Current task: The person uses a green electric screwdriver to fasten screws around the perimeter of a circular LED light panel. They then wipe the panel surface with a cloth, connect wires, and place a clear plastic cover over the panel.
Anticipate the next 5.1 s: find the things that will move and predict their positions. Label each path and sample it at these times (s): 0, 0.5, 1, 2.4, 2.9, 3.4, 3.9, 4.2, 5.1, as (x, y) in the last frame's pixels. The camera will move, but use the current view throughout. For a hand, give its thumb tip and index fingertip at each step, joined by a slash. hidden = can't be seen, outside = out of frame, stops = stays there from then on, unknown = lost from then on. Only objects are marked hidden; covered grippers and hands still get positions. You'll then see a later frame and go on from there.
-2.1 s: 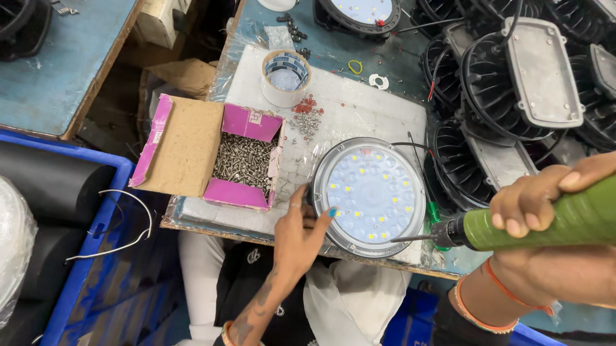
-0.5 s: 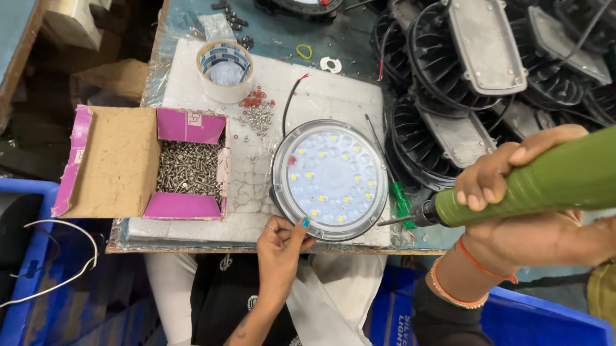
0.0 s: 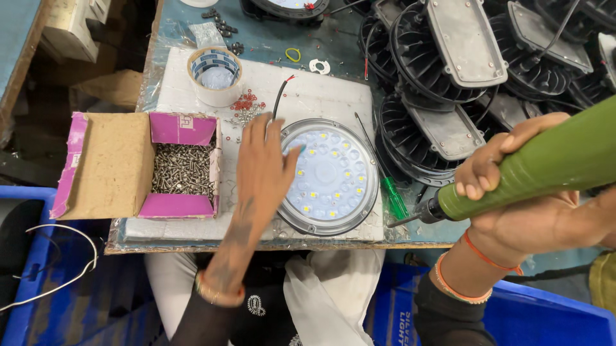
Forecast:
green electric screwdriver: (525, 168) (534, 158) (525, 148) (540, 156) (544, 160) (541, 159) (545, 154) (549, 162) (547, 157)
left hand: (298, 149)/(283, 125) (305, 151)/(283, 133) (361, 227)/(372, 187) (358, 226)/(373, 189) (360, 225)/(374, 188) (359, 225)/(373, 191) (359, 223)/(372, 193) (359, 223)/(372, 193) (367, 232)/(378, 174)
right hand: outside/(514, 173) outside/(505, 170) (592, 187)/(485, 153) (573, 203)/(467, 161) (597, 209)/(478, 163) (590, 207)/(477, 165) (579, 200)/(470, 162) (581, 196)/(472, 164) (602, 165)/(506, 157)

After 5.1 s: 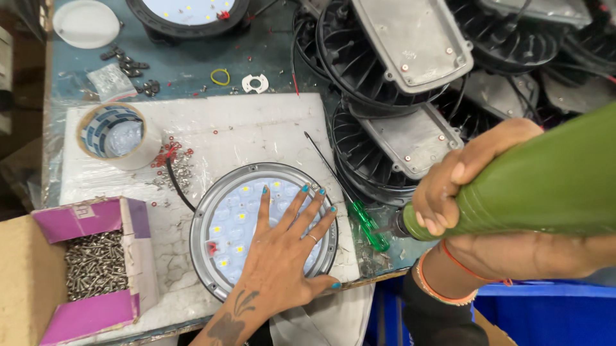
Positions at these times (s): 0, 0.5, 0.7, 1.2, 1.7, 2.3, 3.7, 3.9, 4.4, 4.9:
green electric screwdriver: (525, 187) (499, 184) (504, 192) (524, 146) (496, 136) (481, 148) (425, 189) (431, 190) (378, 240) (365, 223)
small green-handled manual screwdriver: (355, 209) (355, 209) (355, 209) (355, 209) (354, 210) (350, 217) (356, 244) stops
small silver screw: hidden hidden hidden hidden hidden hidden hidden (86, 300) (242, 298) (255, 298)
left hand: (331, 284)/(331, 212) (338, 267)/(317, 224) (333, 269)/(319, 240) (355, 279)/(357, 251) (369, 244)/(368, 236) (375, 244)/(375, 240) (99, 285)/(101, 279) (96, 297)/(89, 288) (239, 308)/(227, 296) (249, 303)/(241, 294)
right hand: (605, 205)/(473, 185) (554, 203)/(450, 172) (542, 195)/(441, 176) outside/(450, 173) (609, 198)/(447, 172) (571, 164)/(453, 171) (492, 168)/(418, 187) (529, 183)/(419, 193) outside/(323, 279) (571, 293)/(306, 264)

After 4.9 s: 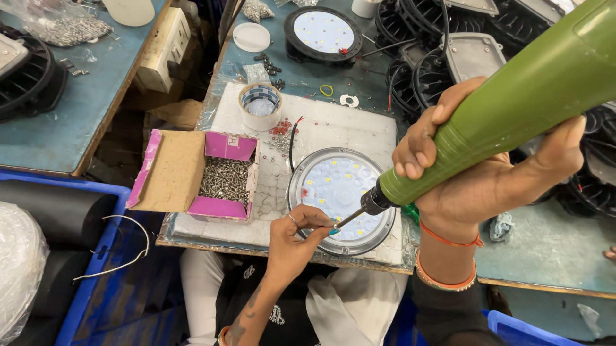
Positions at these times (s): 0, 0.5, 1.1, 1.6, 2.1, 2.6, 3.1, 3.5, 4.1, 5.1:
green electric screwdriver: (496, 111) (484, 124) (513, 142) (561, 132) (557, 124) (551, 126) (549, 130) (541, 132) (538, 140) (549, 140)
round LED light panel with silver rim: (341, 199) (341, 199) (341, 199) (341, 193) (338, 193) (339, 192) (339, 192) (340, 194) (340, 190) (345, 187)
small silver screw: (333, 227) (335, 227) (364, 225) (402, 210) (405, 204) (405, 203) (419, 190) (414, 195) (410, 198) hidden
left hand: (327, 230)/(324, 220) (332, 230)/(331, 219) (358, 235)/(366, 222) (371, 231)/(393, 215) (372, 228)/(392, 216) (379, 227)/(392, 215) (382, 231)/(391, 215) (382, 244)/(391, 205) (380, 239)/(388, 202) (377, 234)/(383, 177)
right hand: (597, 145)/(448, 137) (598, 165)/(440, 148) (608, 183)/(470, 158) (595, 177)/(494, 151) (580, 159)/(477, 147) (572, 156)/(473, 150) (566, 168)/(472, 152) (562, 162)/(471, 151) (557, 165)/(469, 154) (573, 179)/(476, 158)

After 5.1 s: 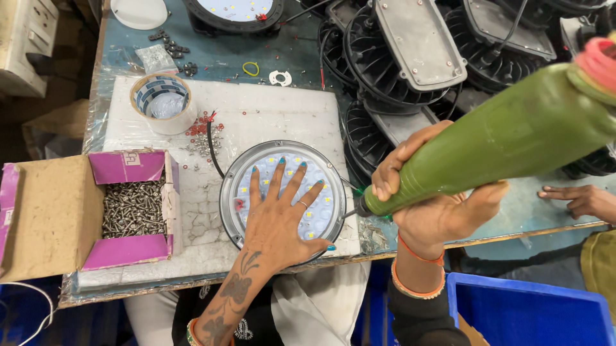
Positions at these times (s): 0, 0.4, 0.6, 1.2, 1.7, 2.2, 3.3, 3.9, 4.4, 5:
green electric screwdriver: (486, 142) (483, 152) (484, 154) (493, 160) (500, 178) (524, 168) (433, 174) (434, 180) (459, 178) (456, 194)
round LED light panel with silver rim: (283, 201) (283, 203) (283, 205) (283, 199) (284, 199) (290, 215) stops
small silver screw: hidden hidden hidden hidden hidden hidden hidden hidden (218, 257) (298, 280)
left hand: (326, 247)/(322, 183) (327, 248)/(321, 185) (326, 247)/(321, 185) (327, 246)/(322, 183) (327, 245)/(323, 182) (305, 232)/(303, 193) (133, 218)/(137, 213) (146, 208)/(151, 204) (205, 268)/(210, 252) (291, 282)/(284, 264)
right hand: (516, 196)/(412, 163) (519, 205)/(416, 163) (528, 205)/(417, 170) (530, 211)/(422, 180) (533, 222)/(423, 184) outside/(459, 195) (531, 214)/(404, 205) (532, 219)/(400, 210) (575, 219)/(400, 214) (570, 228)/(392, 230)

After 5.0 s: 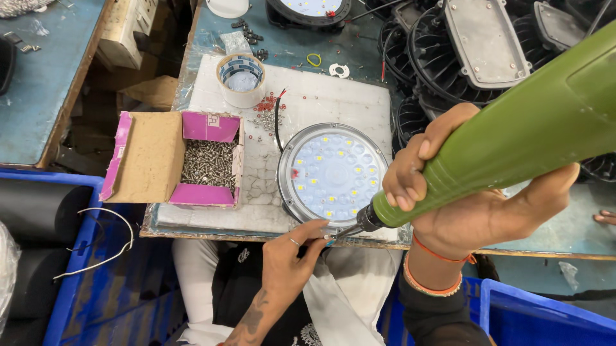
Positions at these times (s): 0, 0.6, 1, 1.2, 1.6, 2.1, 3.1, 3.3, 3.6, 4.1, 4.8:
green electric screwdriver: (501, 139) (490, 143) (490, 146) (485, 147) (481, 149) (488, 159) (472, 177) (488, 141) (536, 128) (518, 147) (526, 148)
small silver screw: (331, 237) (329, 235) (334, 229) (335, 229) (338, 227) (339, 225) hidden hidden hidden hidden hidden
left hand: (325, 239)/(321, 220) (333, 238)/(329, 216) (326, 235)/(335, 201) (323, 239)/(337, 202) (326, 243)/(336, 208) (322, 224)/(337, 199) (322, 224)/(336, 200) (325, 230)/(337, 199) (315, 225)/(311, 188) (304, 169)/(277, 150) (295, 160)/(266, 139)
right hand: (607, 171)/(436, 171) (588, 178)/(429, 175) (540, 191)/(424, 171) (535, 191)/(421, 172) (518, 193)/(414, 172) (514, 196)/(408, 175) (497, 207)/(402, 181) (537, 184)/(423, 165) (612, 184)/(474, 158) (605, 185)/(472, 163) outside/(490, 165)

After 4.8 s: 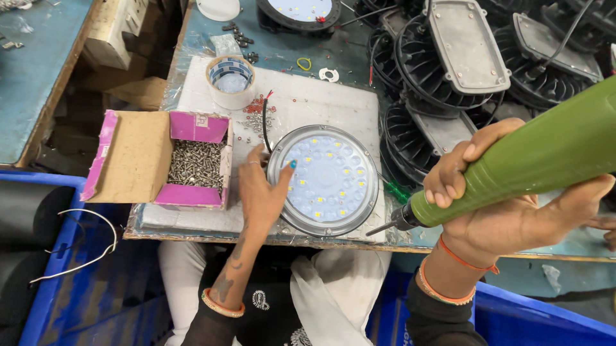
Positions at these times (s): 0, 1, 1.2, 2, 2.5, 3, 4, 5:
green electric screwdriver: (515, 159) (528, 136) (525, 134) (507, 165) (470, 173) (482, 148) (485, 138) (495, 143)
small silver screw: hidden hidden hidden hidden hidden hidden (327, 236) (339, 227)
left hand: (290, 166)/(262, 145) (297, 144)/(280, 132) (287, 158)/(271, 140) (312, 236)/(326, 215) (190, 188)/(198, 175) (198, 177)/(201, 174) (321, 240)/(321, 218) (338, 237)/(339, 203)
right hand: outside/(480, 175) (609, 180)/(478, 164) (608, 178)/(476, 160) (611, 210)/(467, 185) (549, 185)/(459, 173) (557, 184)/(446, 164) (612, 174)/(446, 160) (591, 181)/(441, 167)

